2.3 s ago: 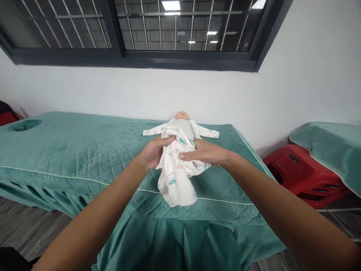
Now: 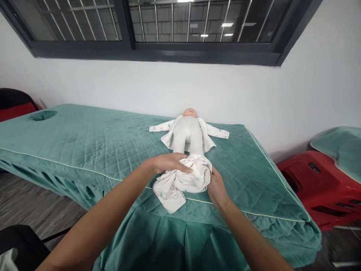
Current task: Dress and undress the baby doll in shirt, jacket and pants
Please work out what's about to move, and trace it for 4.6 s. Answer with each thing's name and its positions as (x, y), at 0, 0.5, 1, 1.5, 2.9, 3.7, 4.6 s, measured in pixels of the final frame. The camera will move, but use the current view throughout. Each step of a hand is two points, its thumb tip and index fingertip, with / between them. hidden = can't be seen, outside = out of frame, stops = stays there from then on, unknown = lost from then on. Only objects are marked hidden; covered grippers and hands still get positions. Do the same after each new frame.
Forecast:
white printed baby pants: (182, 181) (182, 172) (183, 167) (182, 166) (178, 162) stops
left hand: (192, 173)/(194, 167) (192, 158)/(194, 155) (195, 151)/(196, 148) (190, 144)/(190, 142) (177, 146)/(174, 148) (177, 146)/(180, 148) (177, 148)/(178, 150)
right hand: (202, 165)/(198, 163) (195, 168)/(196, 157) (199, 161)/(198, 153) (200, 154)/(202, 148) (177, 144)/(181, 145) (178, 149)/(177, 148) (176, 149)/(176, 149)

